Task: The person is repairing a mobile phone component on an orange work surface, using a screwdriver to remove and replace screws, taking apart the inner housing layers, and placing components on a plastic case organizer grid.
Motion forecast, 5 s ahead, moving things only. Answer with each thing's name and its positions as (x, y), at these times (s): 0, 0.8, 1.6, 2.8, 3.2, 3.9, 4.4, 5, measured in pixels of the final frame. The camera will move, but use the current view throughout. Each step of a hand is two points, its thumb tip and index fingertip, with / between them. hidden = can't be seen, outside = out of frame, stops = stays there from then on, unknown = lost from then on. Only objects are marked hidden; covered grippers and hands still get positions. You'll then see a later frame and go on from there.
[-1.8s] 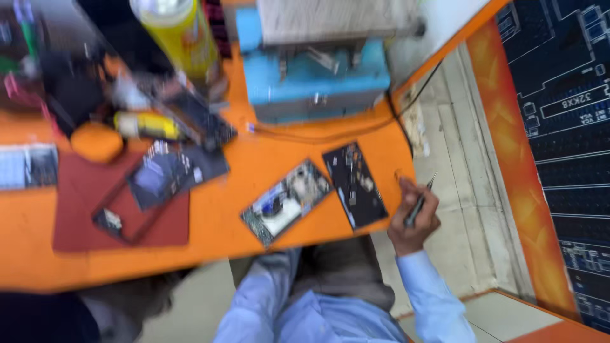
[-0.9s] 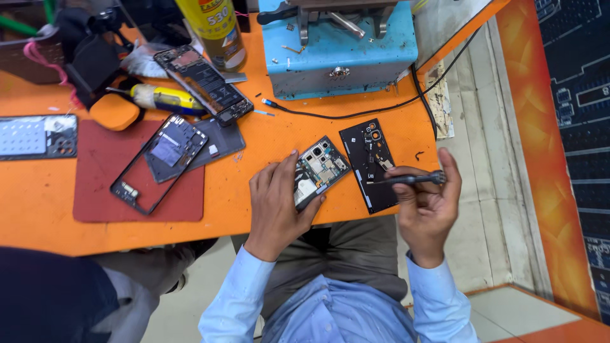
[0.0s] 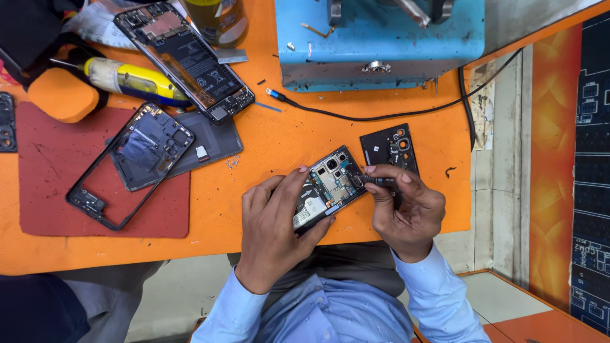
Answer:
dark grey precision screwdriver: (381, 181) (375, 176) (376, 182) (379, 184) (395, 184) (395, 182) (386, 177) (378, 177)
left hand: (328, 219)/(302, 168) (327, 223)/(304, 173) (350, 206)/(350, 192) (357, 189)/(353, 184) (360, 188)/(354, 192) (322, 207)/(315, 208) (304, 204)/(296, 202) (304, 203)/(295, 201)
right hand: (372, 182)/(404, 171) (372, 177)/(387, 167) (373, 179)/(382, 173) (376, 179)/(387, 171) (388, 181)/(406, 170) (391, 179)/(407, 169) (383, 176)/(399, 165) (372, 173)/(382, 168)

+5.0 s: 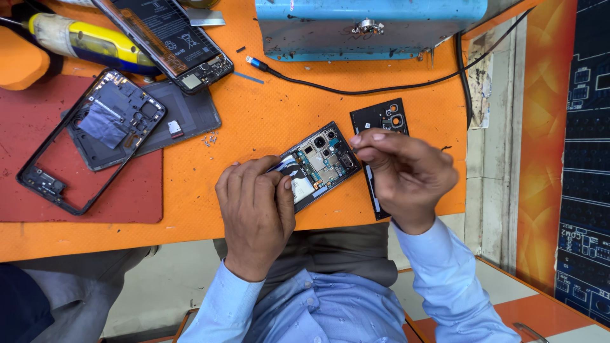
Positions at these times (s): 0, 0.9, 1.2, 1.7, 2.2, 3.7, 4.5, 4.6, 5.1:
dark grey precision screwdriver: (368, 146) (375, 150) (374, 156) (373, 149) (372, 152) (395, 149) (392, 165) (386, 169) (374, 167)
left hand: (288, 178)/(278, 176) (357, 202)/(364, 180) (329, 194)/(307, 159) (334, 195)/(310, 149) (352, 161)/(349, 153) (341, 183)/(336, 168) (343, 186)/(347, 168) stops
right hand: (361, 142)/(372, 134) (372, 147)/(379, 133) (370, 148)/(372, 139) (374, 150)/(383, 139) (373, 148)/(381, 138) (395, 151)/(420, 134) (388, 167)/(415, 150) (379, 169)/(407, 156) (366, 168)/(386, 158)

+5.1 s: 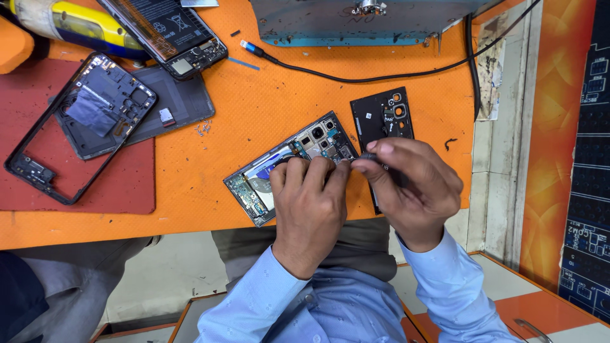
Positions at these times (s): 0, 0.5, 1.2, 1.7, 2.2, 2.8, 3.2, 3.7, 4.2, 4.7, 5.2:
dark grey precision screwdriver: (373, 158) (369, 163) (377, 158) (379, 157) (379, 155) (380, 163) (385, 164) (390, 157) (387, 158) (403, 161) (470, 172)
left hand: (341, 178)/(346, 158) (340, 182)/(346, 161) (340, 184)/(346, 163) (343, 185)/(347, 168) (266, 189)/(262, 182) (269, 182)/(265, 177) (277, 190)/(275, 184) (368, 193)/(371, 177) (340, 179)/(341, 168) (350, 177)/(346, 165) (360, 178)/(356, 175)
right hand: (365, 159)/(385, 149) (381, 158)/(383, 149) (376, 160)/(384, 153) (384, 161)/(387, 153) (375, 163)/(391, 151) (386, 161)/(394, 152) (380, 169)/(389, 161) (392, 160)/(407, 147) (387, 164)/(403, 152) (408, 161)/(430, 147) (477, 171)/(515, 167)

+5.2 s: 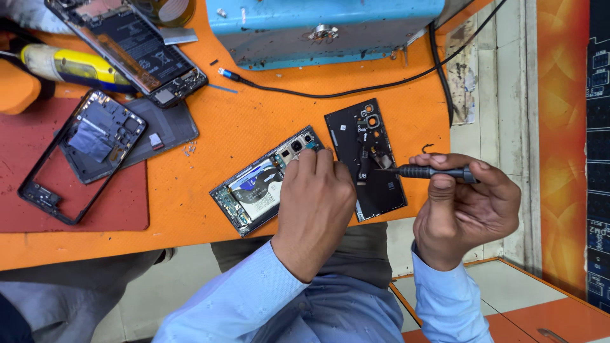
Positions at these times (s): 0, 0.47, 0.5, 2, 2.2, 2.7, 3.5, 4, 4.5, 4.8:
dark grey precision screwdriver: (431, 172) (454, 181) (454, 182) (387, 160) (354, 138) (326, 135) (317, 138) (315, 135) (320, 134) (323, 136)
left hand: (336, 186)/(332, 183) (336, 189)/(334, 176) (336, 188)/(334, 175) (299, 207)/(250, 149) (292, 201)/(241, 147) (290, 200)/(240, 146) (288, 202)/(242, 150) stops
right hand: (437, 171)/(471, 165) (461, 180)/(490, 175) (461, 180)/(490, 175) (398, 155)/(433, 149) (359, 134)/(382, 131) (330, 131)/(347, 126) (317, 128)/(324, 122) (321, 126)/(328, 119) (323, 131)/(329, 127) (322, 135)/(324, 129)

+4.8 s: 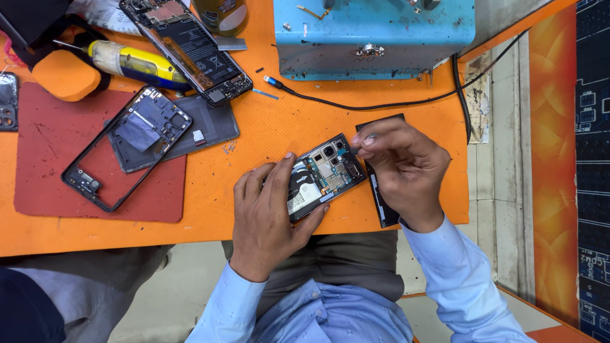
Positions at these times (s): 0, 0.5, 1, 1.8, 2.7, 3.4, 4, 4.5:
dark grey precision screwdriver: (364, 146) (362, 144) (364, 143) (366, 148) (370, 147) (403, 143) (379, 124) (375, 126)
left hand: (322, 207)/(289, 154) (323, 206)/(287, 153) (322, 206)/(286, 153) (77, 299)/(27, 307) (332, 207)/(300, 155) (323, 190)/(323, 181) (288, 176)/(284, 170) (289, 174)/(285, 168)
right hand: (361, 145)/(368, 140) (364, 141)/(368, 138) (361, 143)/(371, 135) (370, 149)/(381, 141) (371, 144)/(380, 138) (404, 142)/(430, 125) (378, 120)/(398, 106) (375, 123)/(393, 111)

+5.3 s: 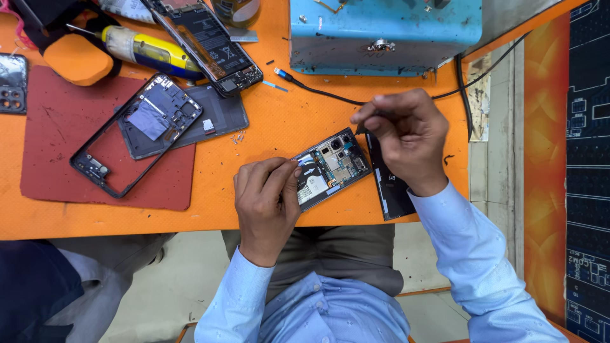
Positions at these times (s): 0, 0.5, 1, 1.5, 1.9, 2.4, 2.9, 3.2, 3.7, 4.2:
dark grey precision screwdriver: (368, 125) (366, 126) (368, 123) (369, 131) (373, 129) (398, 126) (391, 125) (392, 122) (387, 120) (392, 123)
left hand: (296, 170)/(294, 164) (296, 166)/(294, 160) (297, 167)/(294, 161) (295, 179)/(293, 171) (301, 180)/(299, 172) (303, 168)/(302, 160) (304, 170)/(302, 163) (303, 176)/(301, 167) (311, 176)/(310, 168) (310, 176)/(314, 169)
right hand: (368, 117)/(378, 106) (355, 128)/(360, 107) (372, 119)/(369, 104) (370, 131)/(368, 110) (373, 132)/(373, 106) (385, 126)/(388, 101) (388, 127)/(384, 99) (384, 130)/(385, 99) (378, 127)/(382, 98) (376, 121)/(379, 100)

